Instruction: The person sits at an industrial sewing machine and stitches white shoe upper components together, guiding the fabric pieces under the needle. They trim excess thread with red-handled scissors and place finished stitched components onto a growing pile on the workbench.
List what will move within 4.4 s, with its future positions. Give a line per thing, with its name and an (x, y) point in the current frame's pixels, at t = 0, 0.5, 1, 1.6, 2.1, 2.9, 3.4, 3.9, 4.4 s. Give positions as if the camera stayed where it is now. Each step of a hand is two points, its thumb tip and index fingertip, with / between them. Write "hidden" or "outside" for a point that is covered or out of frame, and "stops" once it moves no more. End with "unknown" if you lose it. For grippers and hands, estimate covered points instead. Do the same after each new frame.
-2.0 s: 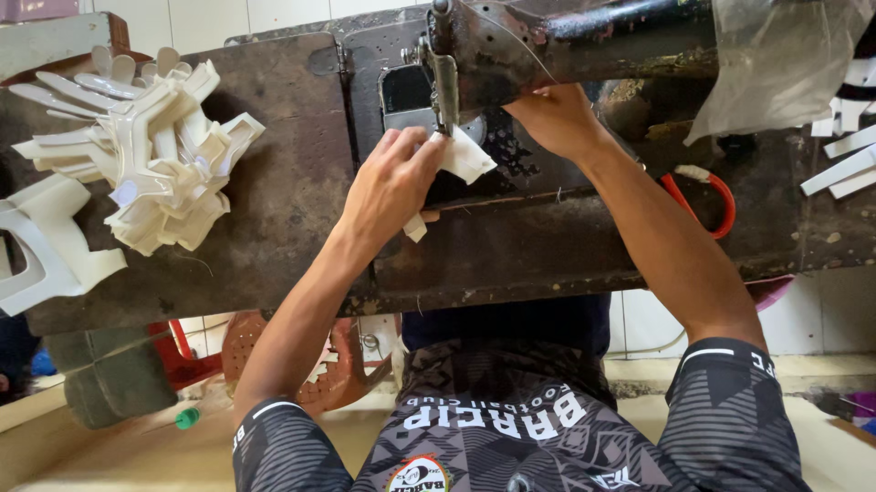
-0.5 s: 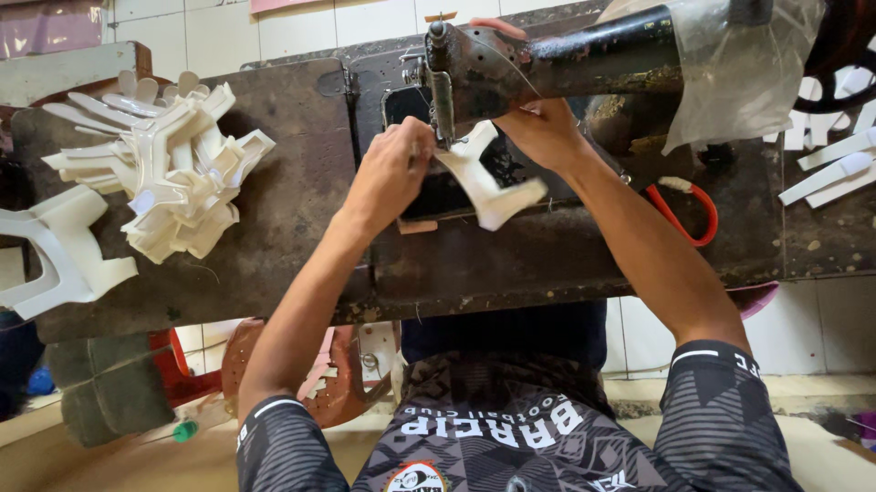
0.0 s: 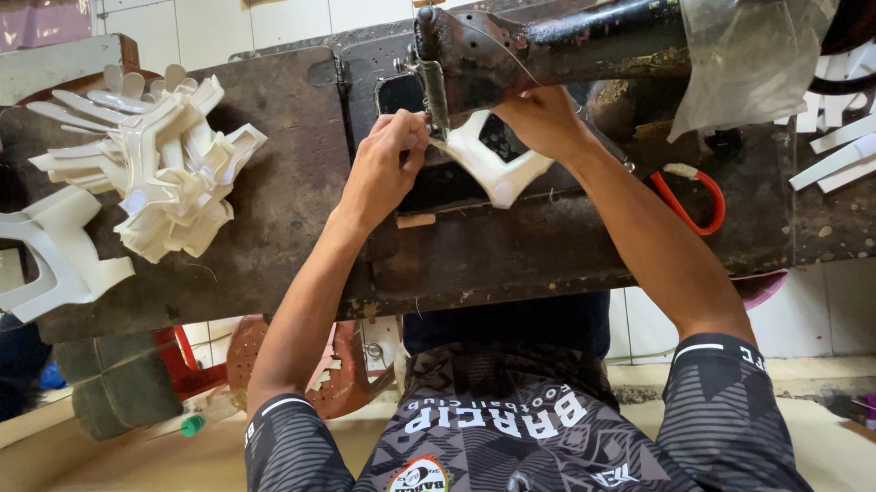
white Y-shaped shoe upper with strap: (487, 167) (490, 158) (488, 161) (490, 159) (489, 145) (441, 141) (437, 129) (434, 115) (423, 88)
left hand: (418, 146)/(418, 135) (418, 147)/(419, 137) (418, 142)/(417, 138) (417, 146)/(419, 139) (425, 145)/(416, 137) (440, 158)/(431, 121) (441, 174)/(424, 119) (442, 167)/(427, 119) (439, 154)/(434, 115)
right hand: (485, 100)/(482, 101) (477, 93)/(471, 90) (484, 94)/(485, 109) (482, 91)/(480, 95) (475, 87)/(490, 101) (472, 169)/(461, 150) (474, 169)/(461, 154) (471, 169)/(459, 150) (480, 126)/(483, 120)

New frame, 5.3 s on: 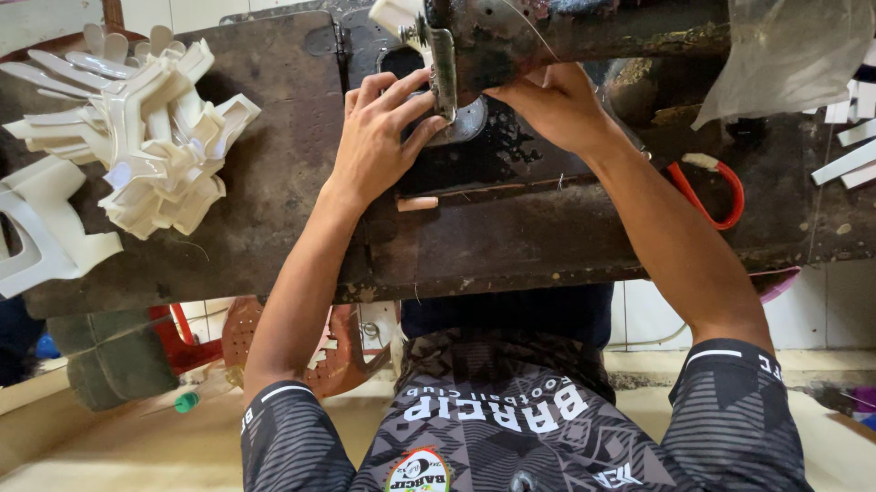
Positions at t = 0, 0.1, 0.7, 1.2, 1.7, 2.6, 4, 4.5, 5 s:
white Y-shaped shoe upper with strap: (402, 27) (399, 31) (330, 98) (356, 218) (459, 209) (465, 165) (411, 116) (378, 74) (390, 71)
left hand: (441, 122)/(435, 98) (441, 123)/(433, 101) (440, 148)/(422, 113) (467, 172)/(437, 137) (466, 194)/(455, 165) (451, 166)/(454, 140) (441, 145)/(419, 102) (439, 124)/(420, 80) (408, 163)/(385, 128)
right hand: (493, 89)/(479, 71) (493, 89)/(479, 76) (494, 91)/(484, 86) (489, 90)/(486, 88) (490, 109)/(501, 114) (483, 144)/(463, 129) (489, 145)/(469, 128) unknown

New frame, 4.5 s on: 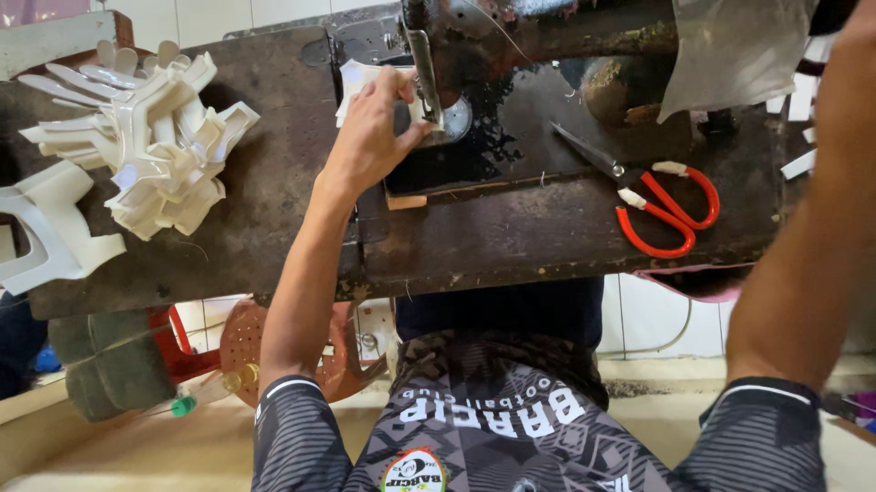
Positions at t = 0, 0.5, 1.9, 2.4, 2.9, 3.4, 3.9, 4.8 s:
white U-shaped shoe upper piece: hidden hidden (375, 219) (493, 209) (473, 187) (477, 188) (478, 176) (476, 154)
left hand: (427, 129)/(408, 87) (398, 163)/(375, 130) (381, 254)/(351, 234) (474, 217)/(475, 197) (436, 191)/(436, 178) (440, 193)/(440, 177) (441, 185)/(436, 173) (435, 161)/(432, 153)

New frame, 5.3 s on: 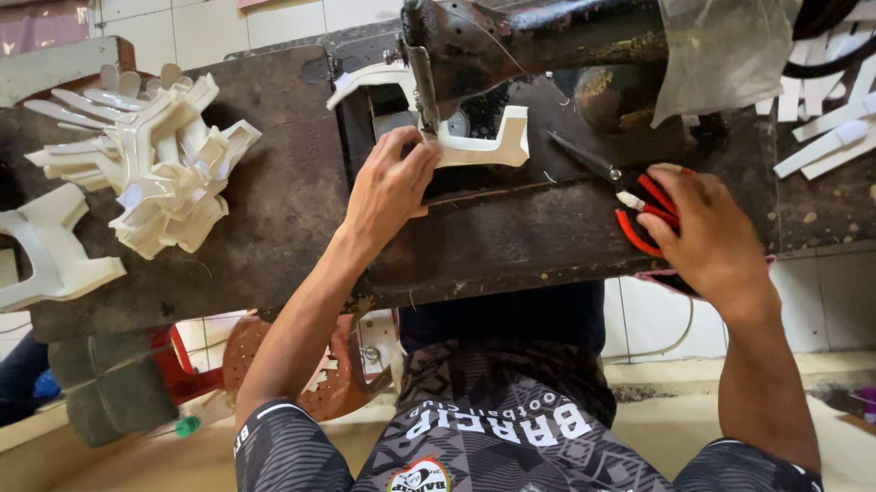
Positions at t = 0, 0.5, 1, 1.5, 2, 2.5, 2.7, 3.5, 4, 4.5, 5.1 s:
white Y-shaped shoe upper with strap: (372, 78) (398, 70) (392, 53) (191, 162) hidden hidden hidden hidden hidden hidden hidden
white U-shaped shoe upper piece: (479, 150) (467, 146) (467, 146) (467, 146) (467, 146) (484, 115) (485, 114) (494, 121) (469, 146) (469, 146) (471, 156)
red-handled scissors: (630, 191) (558, 179) (522, 147) (577, 169) (612, 179) (634, 177) stops
left hand: (434, 162)/(429, 151) (399, 72)/(389, 58) (420, 44)/(407, 27) (134, 96)/(119, 117) (207, 126)/(179, 115) (448, 155)/(454, 118) (447, 154)/(449, 119) (477, 143)/(479, 120) (480, 180)/(483, 147) (478, 180)/(479, 147) (459, 184)/(464, 158)
right hand: (639, 214)/(658, 169) (539, 209)/(580, 163) (494, 173)/(537, 140) (575, 189)/(599, 149) (626, 191)/(649, 162) (496, 154)/(499, 108) (470, 143)/(467, 120) (481, 142)/(489, 132) (492, 97)/(503, 104) (488, 104)/(487, 101) (486, 110)/(488, 111)

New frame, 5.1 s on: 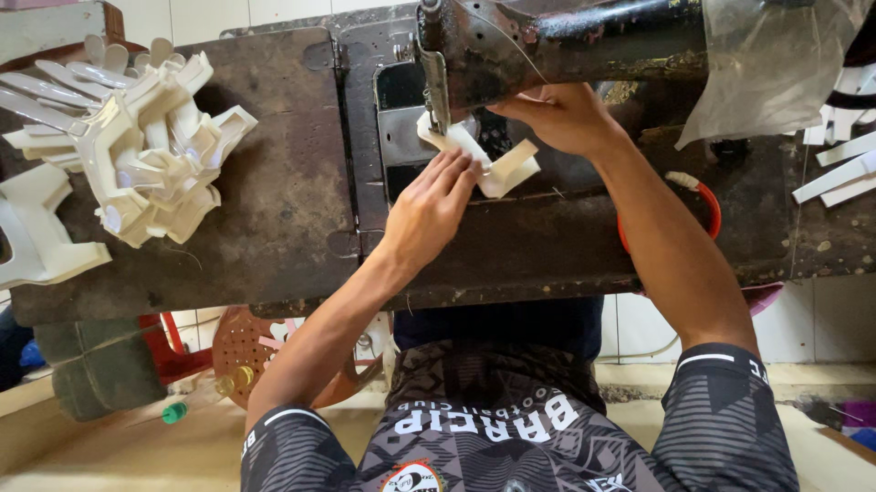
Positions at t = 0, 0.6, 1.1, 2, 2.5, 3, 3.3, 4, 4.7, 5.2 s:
white U-shaped shoe upper piece: (479, 159) (465, 169) (457, 161) (462, 148) (457, 141) (467, 119) (453, 124) (380, 146) (369, 141) (378, 84)
left hand: (465, 187)/(472, 161) (438, 174)/(445, 159) (450, 199)/(455, 179) (441, 177)/(465, 151) (449, 170)/(444, 157) (444, 154)/(423, 111) (437, 146)/(428, 103) (438, 170)/(429, 155) (451, 152)/(421, 133) (439, 138)/(411, 117)
right hand: (497, 110)/(499, 110) (484, 206)/(499, 186) (494, 203)/(484, 191) (498, 182)/(481, 162) (487, 193)/(465, 172) (489, 92)/(485, 84) (479, 95)/(473, 88) (483, 105)/(483, 110) (477, 100)/(481, 105) (749, 110)/(742, 96)

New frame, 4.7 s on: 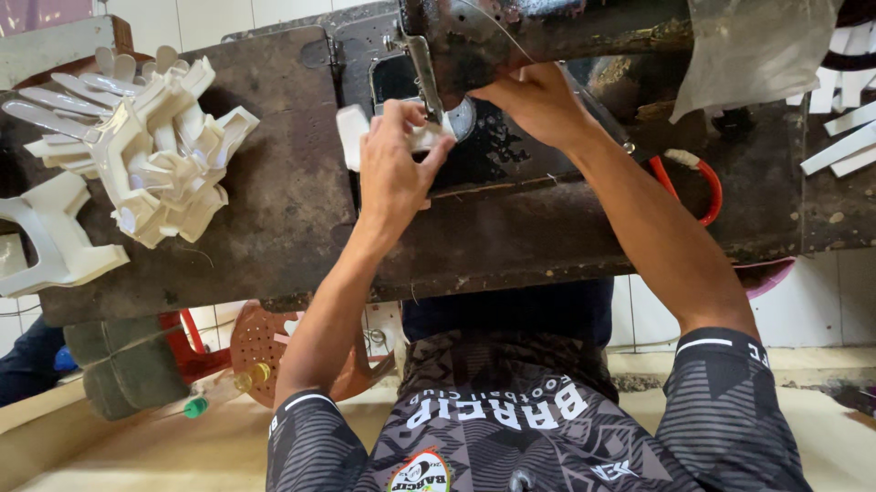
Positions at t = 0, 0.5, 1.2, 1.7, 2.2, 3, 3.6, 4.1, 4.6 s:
white U-shaped shoe upper piece: (367, 134) (374, 77) (382, 87) (377, 95) stops
small white strap: hidden hidden hidden hidden outside (823, 227) (631, 255) (631, 249) (635, 276)
left hand: (449, 141)/(418, 123) (437, 128)/(408, 108) (363, 95)/(339, 64) (590, 205)/(610, 200) (807, 218)/(844, 209) (813, 217)/(814, 204) (649, 243)/(638, 231) (619, 228)/(621, 214) (622, 245)/(625, 231)
right hand: (473, 88)/(477, 93) (743, 77)/(736, 64) (849, 40)/(857, 39) (809, 211)/(816, 210) outside (840, 227)/outside (634, 248)/(667, 238) (645, 235)/(658, 211) (725, 215)/(732, 208)

